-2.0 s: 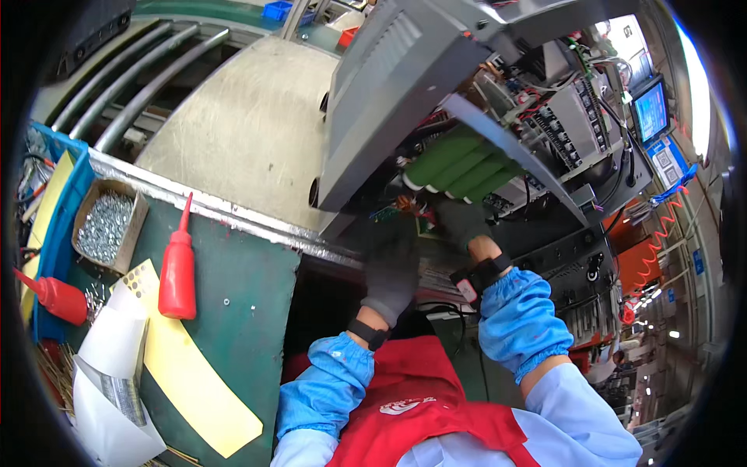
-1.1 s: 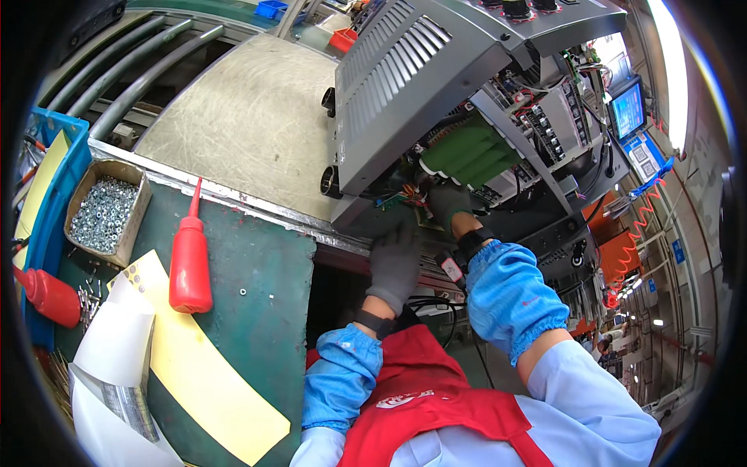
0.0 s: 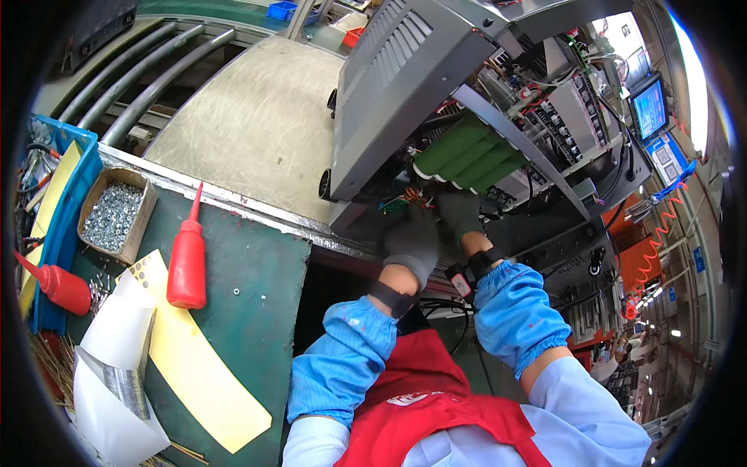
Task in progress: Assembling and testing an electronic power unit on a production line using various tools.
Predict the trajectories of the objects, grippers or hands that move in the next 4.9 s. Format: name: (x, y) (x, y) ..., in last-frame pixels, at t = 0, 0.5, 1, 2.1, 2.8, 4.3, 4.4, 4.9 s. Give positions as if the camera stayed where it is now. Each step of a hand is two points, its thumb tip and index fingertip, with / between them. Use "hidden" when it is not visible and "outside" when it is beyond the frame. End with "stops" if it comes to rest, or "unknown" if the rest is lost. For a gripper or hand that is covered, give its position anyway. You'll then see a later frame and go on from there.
right hand: (438, 200)/(437, 190) (436, 202)/(429, 187) (438, 201)/(436, 191) (439, 211)/(438, 197) (435, 212)/(435, 202) (434, 208)/(432, 201) (434, 209)/(433, 201) (433, 214)/(434, 208)

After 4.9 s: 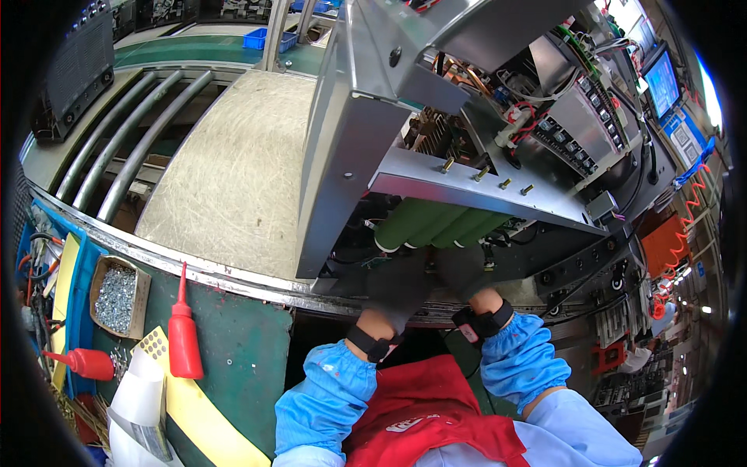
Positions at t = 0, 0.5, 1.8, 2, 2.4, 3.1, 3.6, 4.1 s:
red squeeze bottle with long nozzle: (183, 337) (183, 337) (183, 337) (183, 337) (183, 337) (214, 356) (377, 305) (387, 286)
left hand: (425, 273)/(425, 257) (434, 272)/(422, 253) (419, 270)/(418, 235) (429, 277)/(421, 248) (367, 327)/(351, 305) (245, 375)/(203, 343) (377, 323)/(354, 303) (386, 305)/(364, 280)
right hand: (433, 248)/(434, 241) (431, 261)/(431, 251) (435, 249)/(433, 237) (428, 236)/(427, 232) (422, 239)/(423, 237) (491, 236)/(486, 228) (598, 211)/(595, 207) (595, 213)/(588, 210)

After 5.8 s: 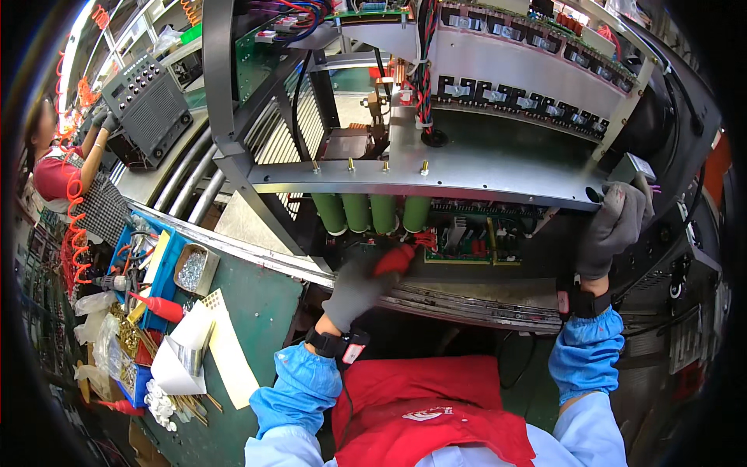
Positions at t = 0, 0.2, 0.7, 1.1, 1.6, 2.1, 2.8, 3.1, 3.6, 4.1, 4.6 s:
red squeeze bottle with long nozzle: (394, 260) (393, 264) (388, 271) (388, 269) (388, 273) (391, 277) (392, 278) (389, 284) (390, 285) (390, 286) (395, 289)
left hand: (396, 276)/(390, 255) (395, 281)/(387, 256) (390, 287)/(384, 257) (385, 286)/(379, 259) (386, 289)/(382, 261) (391, 293)/(382, 265) (394, 295)/(384, 267) (392, 298)/(383, 271) (394, 300)/(384, 276) (393, 301)/(383, 276) (399, 305)/(390, 283)

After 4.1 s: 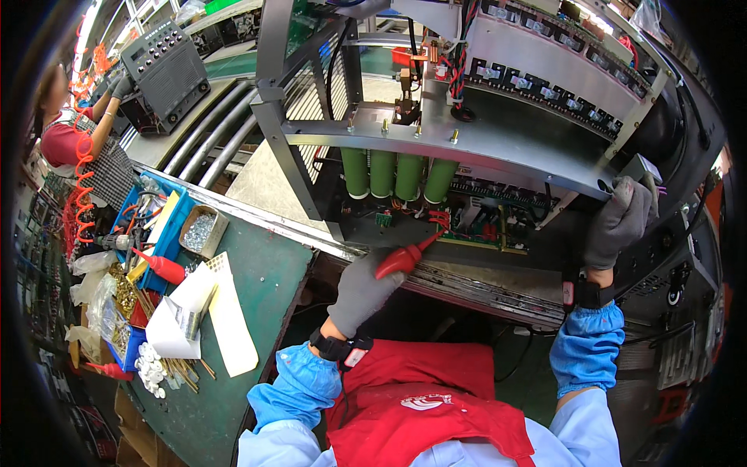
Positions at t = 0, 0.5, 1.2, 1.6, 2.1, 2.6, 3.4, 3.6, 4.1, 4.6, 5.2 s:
red squeeze bottle with long nozzle: (400, 260) (406, 265) (405, 265) (425, 297) (507, 300) (547, 256) (543, 246) stops
left hand: (402, 275)/(394, 250) (408, 280)/(400, 258) (406, 280)/(392, 264) (421, 306)/(424, 291) (484, 307)/(490, 300) (421, 290)/(419, 276) stops
right hand: (624, 183)/(622, 178) (625, 182)/(620, 178) (624, 183)/(622, 180) (607, 224)/(607, 213) (497, 320)/(513, 292) (546, 273)/(559, 247) (542, 260)/(553, 238) (544, 258)/(554, 239) (545, 260)/(554, 242) (547, 261)/(554, 239) (549, 264)/(558, 246)

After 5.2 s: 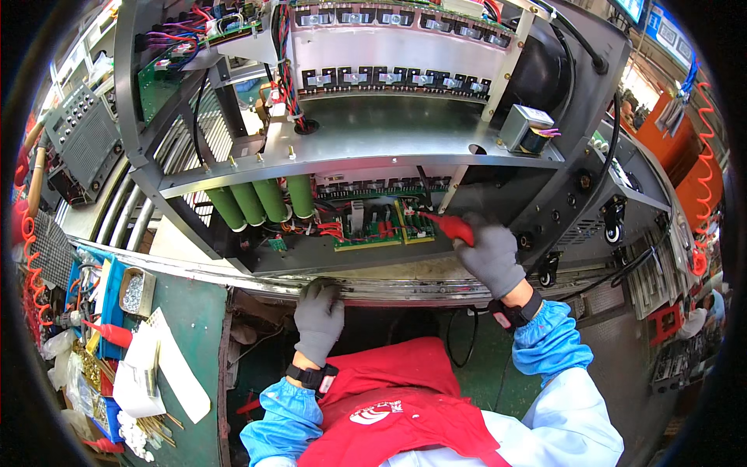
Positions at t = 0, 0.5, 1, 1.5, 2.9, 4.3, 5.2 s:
red squeeze bottle with long nozzle: (454, 226) (458, 227) (453, 229) (472, 240) (461, 262) (447, 207) (449, 205)
right hand: (461, 243)/(465, 223) (459, 239)/(469, 224) (457, 245)/(462, 224) (474, 252)/(486, 234) (464, 275)/(474, 255) (449, 215)/(455, 197) (449, 213)/(457, 197)

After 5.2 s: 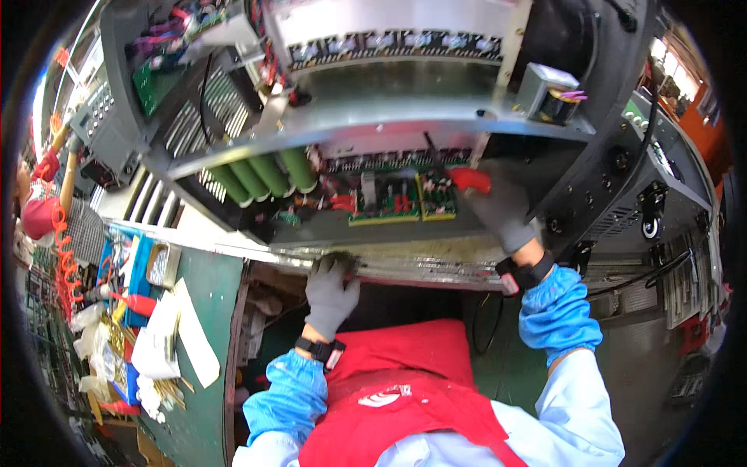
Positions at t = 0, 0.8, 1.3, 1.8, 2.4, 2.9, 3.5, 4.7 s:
red squeeze bottle with long nozzle: (470, 180) (469, 174) (464, 176) (465, 178) (479, 177) (436, 312) (186, 274) (178, 287)
left hand: (355, 279)/(348, 262) (357, 280)/(350, 261) (357, 280)/(348, 261) (357, 278)/(349, 261) (358, 277)/(350, 259) (428, 329)/(431, 305) (198, 280)/(180, 277) (275, 252)/(273, 249)
right hand: (470, 188)/(479, 170) (468, 184)/(479, 164) (467, 185)/(471, 164) (471, 186)/(474, 167) (477, 191)/(485, 174) (462, 314)/(453, 303) (513, 242)/(518, 233) (532, 221)/(531, 210)

